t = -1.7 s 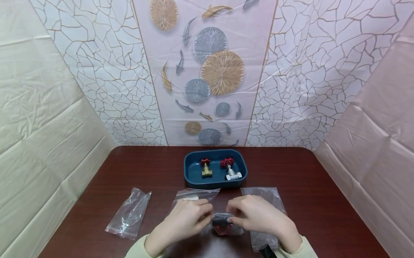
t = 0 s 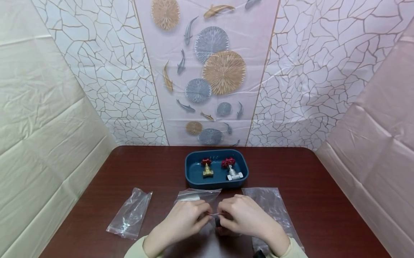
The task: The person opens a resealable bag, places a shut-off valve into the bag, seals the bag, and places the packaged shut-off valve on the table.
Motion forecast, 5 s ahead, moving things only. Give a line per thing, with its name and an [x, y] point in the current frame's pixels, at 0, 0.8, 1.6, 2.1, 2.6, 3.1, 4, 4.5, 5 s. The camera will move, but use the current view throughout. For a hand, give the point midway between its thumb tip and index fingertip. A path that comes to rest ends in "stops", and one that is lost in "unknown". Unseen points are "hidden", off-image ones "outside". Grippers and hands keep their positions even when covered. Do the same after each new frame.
right hand: [225, 215] [221, 214] [232, 214] [239, 215] [243, 217] [243, 219] [238, 221] [240, 222] [242, 222]

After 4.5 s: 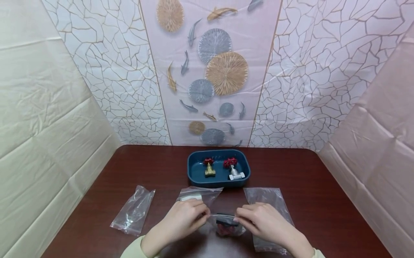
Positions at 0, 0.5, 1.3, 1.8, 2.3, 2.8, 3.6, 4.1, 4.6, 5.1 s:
clear zip bag with dark grey valve: [227, 225] [227, 226] [226, 224] [227, 223] [234, 212] stops
small clear zip bag: [133, 211] [133, 211] [133, 211] [133, 211] [133, 211] [133, 211] [133, 211] [133, 211] [133, 211] [143, 201]
left hand: [212, 215] [212, 213] [210, 213] [214, 213] [226, 213] [223, 210] [161, 190] [137, 192] [134, 218] [142, 223]
right hand: [240, 220] [243, 220] [244, 220] [247, 213] [259, 212] [263, 208] [207, 189] [160, 196] [144, 217] [148, 227]

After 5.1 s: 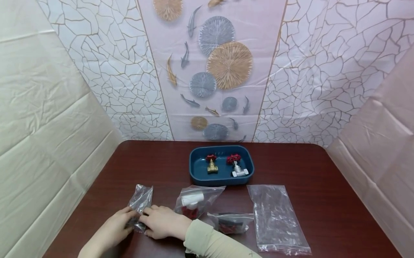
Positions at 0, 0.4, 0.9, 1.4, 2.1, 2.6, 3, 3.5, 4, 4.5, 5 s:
small clear zip bag: [139, 205] [143, 200] [139, 217] [137, 213] [139, 204] [143, 189] [150, 185] [166, 192] [174, 190] [177, 185] [167, 186]
left hand: [143, 222] [147, 210] [155, 192] [155, 206] [153, 217] [152, 193] [158, 175] [169, 174] [179, 175] [179, 173] [171, 168]
right hand: [149, 226] [149, 213] [157, 190] [159, 204] [161, 210] [157, 192] [163, 172] [176, 174] [181, 175] [177, 188] [180, 187]

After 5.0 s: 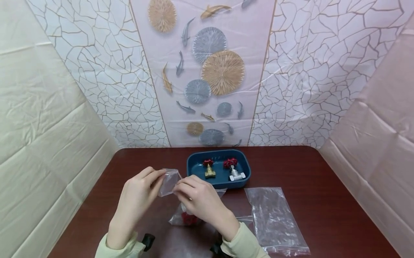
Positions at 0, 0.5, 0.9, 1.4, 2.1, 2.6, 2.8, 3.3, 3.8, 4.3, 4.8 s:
clear zip bag with dark grey valve: [245, 221] [245, 221] [245, 221] [245, 221] [245, 221] [227, 219] [230, 216] [230, 214] [228, 221] stops
left hand: [169, 173] [160, 169] [164, 172] [167, 171] [164, 170] [161, 169] [163, 169] [166, 170] [167, 171] [167, 172] [169, 174]
right hand: [179, 191] [175, 195] [177, 195] [185, 188] [208, 169] [208, 162] [209, 165] [209, 171] [210, 175] [210, 177] [206, 175]

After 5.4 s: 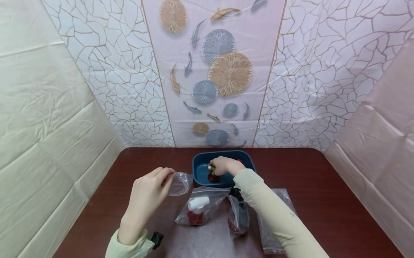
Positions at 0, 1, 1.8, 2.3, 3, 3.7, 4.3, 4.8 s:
small clear zip bag: [180, 183] [179, 184] [179, 186] [178, 189] [177, 197] [181, 207] [182, 207] [180, 210]
brass valve with red handwheel: [213, 173] [213, 147] [182, 172] [180, 179] [179, 197] [185, 207] [186, 209] [185, 213]
left hand: [178, 174] [178, 173] [174, 172] [177, 171] [184, 179] [191, 187] [185, 188] [184, 192]
right hand: [215, 171] [216, 148] [189, 172] [187, 179] [184, 194] [191, 205] [191, 197] [196, 203]

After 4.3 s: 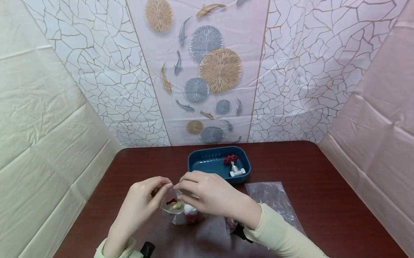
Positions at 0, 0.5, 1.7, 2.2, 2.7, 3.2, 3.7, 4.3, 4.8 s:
small clear zip bag: [173, 204] [172, 207] [199, 221] [211, 219] stops
brass valve with red handwheel: [174, 205] [173, 209] [201, 227] [213, 223] [216, 222] [215, 220] [213, 221] stops
clear zip bag with white valve: [190, 214] [190, 214] [196, 190] stops
left hand: [176, 185] [176, 190] [205, 204] [216, 202] [215, 212] [208, 211] [207, 210] [204, 205] [203, 209]
right hand: [182, 194] [187, 200] [215, 207] [226, 204] [230, 201] [230, 205] stops

